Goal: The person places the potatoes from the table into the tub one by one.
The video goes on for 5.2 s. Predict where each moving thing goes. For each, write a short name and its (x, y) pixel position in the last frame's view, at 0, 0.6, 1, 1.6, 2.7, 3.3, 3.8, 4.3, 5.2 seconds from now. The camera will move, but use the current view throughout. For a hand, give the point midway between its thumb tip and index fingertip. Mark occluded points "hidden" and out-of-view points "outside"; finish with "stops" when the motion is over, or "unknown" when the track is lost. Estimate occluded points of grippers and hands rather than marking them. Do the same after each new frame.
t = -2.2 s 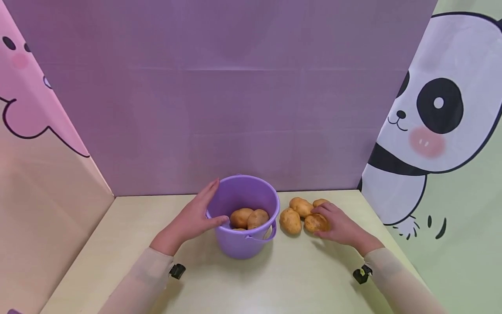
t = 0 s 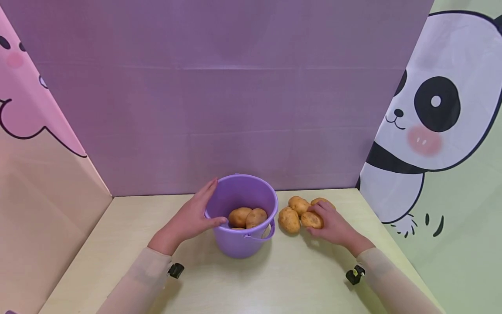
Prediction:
yellow-brown potato: (312, 220) (308, 211) (301, 202) (297, 191) (257, 190) (239, 197) (232, 199) (225, 214) (225, 214)
right hand: (298, 219) (293, 211) (288, 202) (283, 192) (243, 194) (227, 200) (221, 201) (219, 199) (265, 186)

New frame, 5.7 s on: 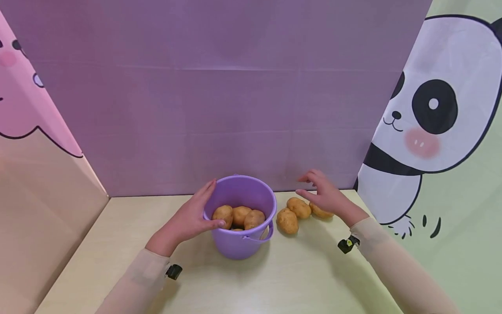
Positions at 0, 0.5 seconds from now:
right hand: (289, 187) (301, 191)

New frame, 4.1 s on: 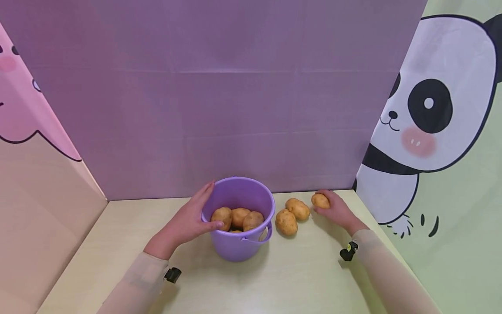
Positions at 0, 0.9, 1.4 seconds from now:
yellow-brown potato: (320, 201) (311, 192) (302, 189)
right hand: (306, 200) (295, 191) (287, 189)

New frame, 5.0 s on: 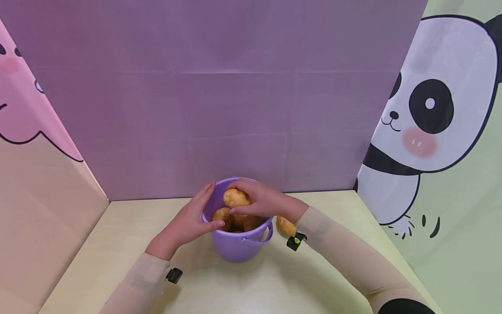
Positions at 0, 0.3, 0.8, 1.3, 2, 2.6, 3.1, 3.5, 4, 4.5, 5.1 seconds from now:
yellow-brown potato: (237, 199) (236, 199) (233, 202) (232, 203) (229, 225) stops
right hand: (223, 201) (222, 201) (219, 204) (219, 205) (226, 199) (255, 187) (272, 188) (282, 190) (285, 195) (284, 198) (282, 199)

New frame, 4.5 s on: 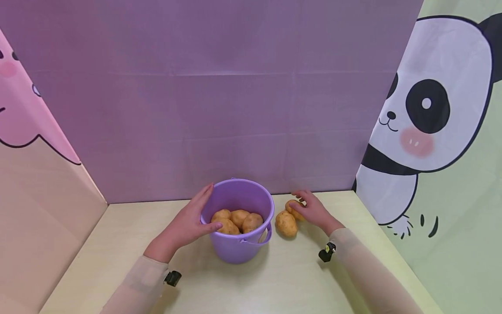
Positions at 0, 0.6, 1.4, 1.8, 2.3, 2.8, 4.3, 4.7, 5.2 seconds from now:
yellow-brown potato: (296, 209) (294, 208) (294, 207) (294, 205) (295, 199) (293, 192) (275, 181) (265, 182) (252, 186)
right hand: (283, 199) (281, 200) (279, 202) (281, 198) (280, 194) (278, 187) (259, 178) (249, 180) (236, 185)

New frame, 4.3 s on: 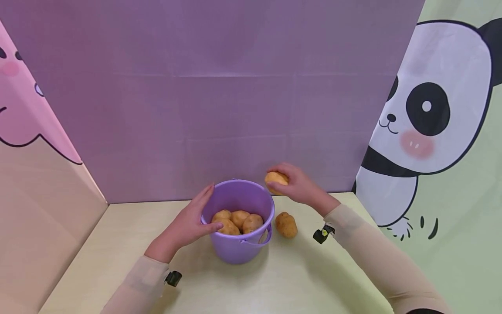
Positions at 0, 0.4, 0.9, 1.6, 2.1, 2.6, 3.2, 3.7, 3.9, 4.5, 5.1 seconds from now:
yellow-brown potato: (276, 181) (266, 183) (253, 186) (244, 190) (241, 192) (244, 207) stops
right hand: (260, 179) (250, 181) (238, 185) (228, 188) (226, 189) (237, 185) (276, 189) (274, 210) (273, 213) (270, 216) (270, 219)

